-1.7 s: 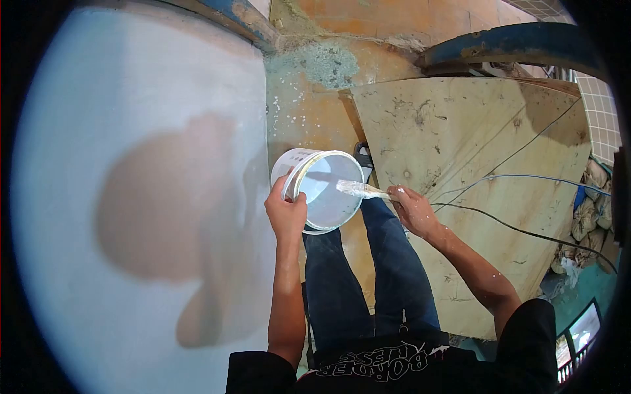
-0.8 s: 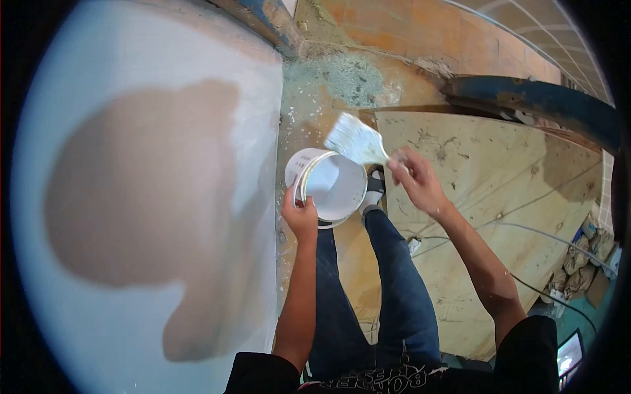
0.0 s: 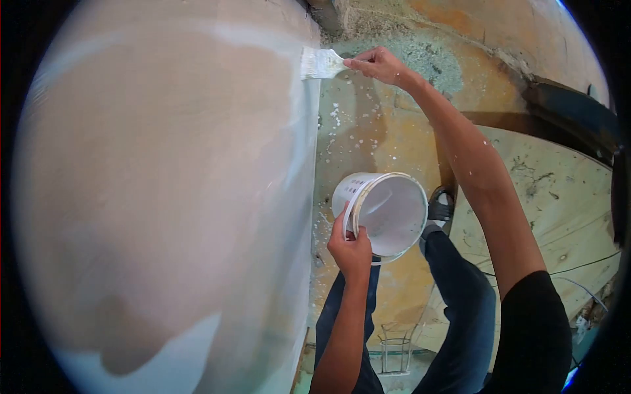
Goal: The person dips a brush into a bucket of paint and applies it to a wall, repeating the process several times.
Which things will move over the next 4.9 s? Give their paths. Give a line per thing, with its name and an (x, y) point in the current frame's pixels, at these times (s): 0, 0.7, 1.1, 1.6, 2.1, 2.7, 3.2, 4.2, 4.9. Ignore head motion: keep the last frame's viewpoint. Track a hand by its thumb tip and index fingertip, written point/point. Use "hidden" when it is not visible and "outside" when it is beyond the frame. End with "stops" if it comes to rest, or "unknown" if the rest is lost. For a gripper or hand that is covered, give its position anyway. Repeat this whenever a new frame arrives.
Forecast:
white plastic paint bucket: (382, 214) (390, 218) (391, 216) (383, 212) (393, 219) (391, 218) (393, 217) (390, 212) (387, 257)
wide paintbrush: (326, 64) (308, 50) outside (345, 74) (307, 78) (318, 85) (333, 64) (338, 87) (269, 206)
left hand: (361, 227)/(350, 207) (362, 226)/(355, 204) (362, 225)/(356, 201) (359, 225)/(350, 200) (366, 224)/(360, 203) (364, 226)/(358, 205) (367, 223)/(362, 202) (364, 223)/(357, 200) (374, 216)/(364, 199)
right hand: (344, 66)/(350, 70) (337, 48)/(347, 54) (394, 4)/(375, 12) (356, 76)/(358, 80) (346, 84)/(347, 87) (345, 93)/(343, 95) (344, 66)/(357, 69) (352, 90)/(356, 90) (362, 207)/(347, 190)

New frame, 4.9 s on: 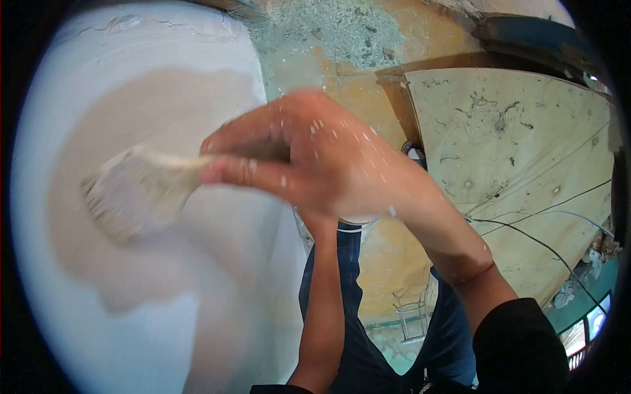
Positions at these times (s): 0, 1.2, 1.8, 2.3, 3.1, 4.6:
white plastic paint bucket: (353, 223) (346, 189) (347, 184) (346, 182) (370, 177) (350, 275)
wide paintbrush: (150, 189) (252, 94) (243, 108) (270, 57) (109, 208) (410, 336)
left hand: (328, 185)/(316, 170) (322, 198)/(312, 180) (321, 197)/(313, 177) (321, 194)/(312, 174) (339, 192)/(332, 173) (328, 291)/(305, 277)
right hand: (218, 171)/(222, 162) (264, 92)/(276, 92) (271, 107)/(269, 105) (285, 54)/(289, 53) (196, 203)/(214, 206) (460, 355)/(456, 326)

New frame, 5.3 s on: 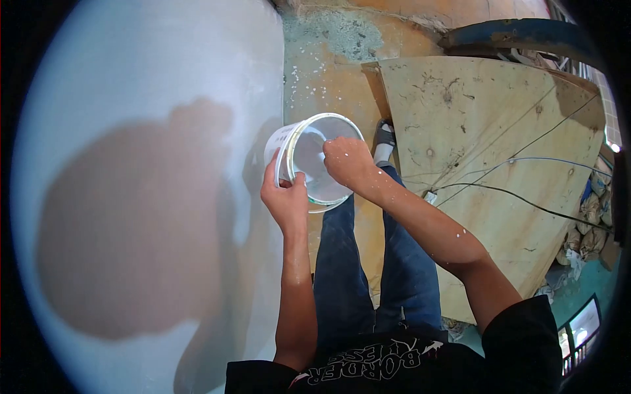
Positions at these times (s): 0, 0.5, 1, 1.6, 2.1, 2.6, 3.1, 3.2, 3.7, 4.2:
white plastic paint bucket: (312, 159) (326, 170) (345, 173) (349, 179) (357, 183) (366, 187) (364, 190) (365, 190) (359, 191) (362, 181)
wide paintbrush: (322, 156) (350, 177) (378, 183) (396, 192) (406, 191) (407, 184) (403, 186) (404, 191) (406, 191) (408, 183)
left hand: (298, 178)/(280, 152) (305, 188)/(288, 165) (317, 191)/(298, 169) (323, 200)/(303, 175) (331, 203)/(314, 172) (337, 205)/(322, 172) (337, 206)/(323, 175) (336, 208)/(321, 175) (337, 206)/(324, 173) (334, 201)/(321, 165)
right hand: (331, 157)/(335, 157) (377, 205)/(375, 190) (415, 212)/(406, 191) (430, 219)/(424, 198) (438, 213)/(430, 194) (440, 205)/(440, 191) (441, 205)/(436, 189) (443, 204)/(436, 190) (440, 206)/(434, 191) (439, 200)/(434, 185)

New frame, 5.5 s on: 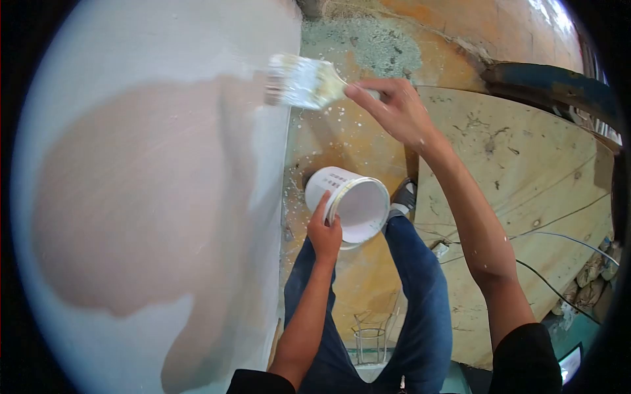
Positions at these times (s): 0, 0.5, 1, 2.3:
white plastic paint bucket: (349, 205) (337, 192) (341, 196) (345, 196)
wide paintbrush: (311, 83) (293, 89) (281, 93) (276, 72)
left hand: (335, 213)/(328, 193) (326, 208)/(317, 185) (331, 209)/(323, 186) (333, 208)/(329, 185)
right hand: (350, 93)/(358, 91) (308, 91)/(309, 93) (296, 93)/(302, 97) (297, 76)/(301, 77)

